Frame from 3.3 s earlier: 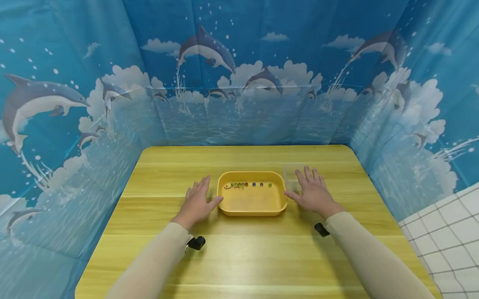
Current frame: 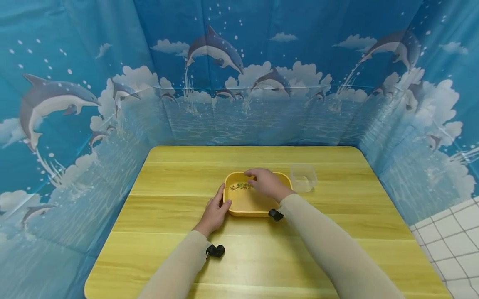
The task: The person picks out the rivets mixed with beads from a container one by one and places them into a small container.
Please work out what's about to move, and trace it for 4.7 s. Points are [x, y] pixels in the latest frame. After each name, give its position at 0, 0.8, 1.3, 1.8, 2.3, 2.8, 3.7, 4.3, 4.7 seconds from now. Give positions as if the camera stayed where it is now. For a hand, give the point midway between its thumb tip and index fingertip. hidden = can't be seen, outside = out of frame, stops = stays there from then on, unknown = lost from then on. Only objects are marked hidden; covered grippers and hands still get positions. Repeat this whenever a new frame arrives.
right hand: [252, 178] [242, 182] [239, 188] stops

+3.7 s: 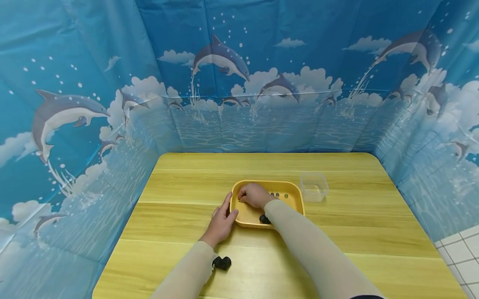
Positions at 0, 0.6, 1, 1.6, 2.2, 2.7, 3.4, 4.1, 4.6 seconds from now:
small metal rivet: hidden hidden [240, 199] [240, 198] [247, 183] [271, 174] [300, 172] [311, 172] [312, 173]
right hand: [246, 201] [247, 200] [246, 198] [247, 195] [255, 183] [278, 174] [307, 172] [318, 172] [320, 173]

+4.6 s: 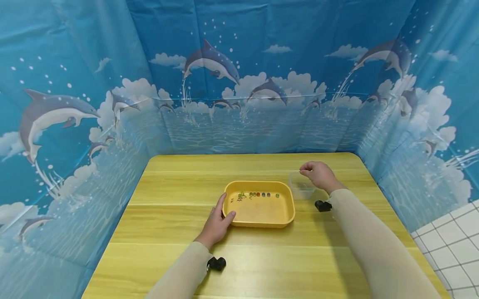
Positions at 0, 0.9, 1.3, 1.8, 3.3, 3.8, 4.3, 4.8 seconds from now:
right hand: [307, 172] [306, 172] [299, 170] [286, 172] [244, 190] [239, 193] [238, 199] [238, 203]

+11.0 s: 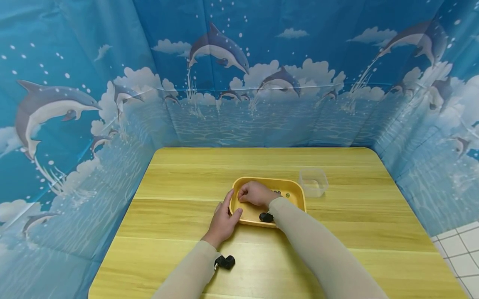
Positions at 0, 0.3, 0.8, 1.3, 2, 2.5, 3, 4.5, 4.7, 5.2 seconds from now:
small metal rivet: hidden hidden hidden [239, 199] [242, 197] [246, 196] [249, 192] [310, 170] [312, 172] hidden
right hand: [247, 200] [246, 200] [246, 200] [246, 199] [250, 197] [253, 196] [258, 192] [317, 169] stops

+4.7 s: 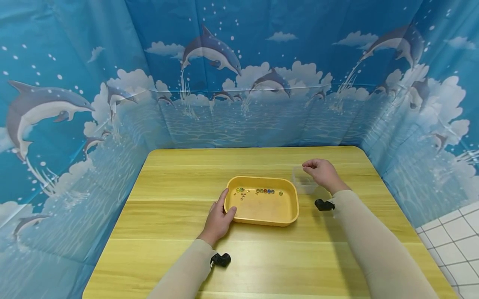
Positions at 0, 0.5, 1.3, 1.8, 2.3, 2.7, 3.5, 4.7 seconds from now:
right hand: [310, 167] [309, 166] [269, 180] [259, 188] [255, 192] [252, 195] [251, 198] [252, 200]

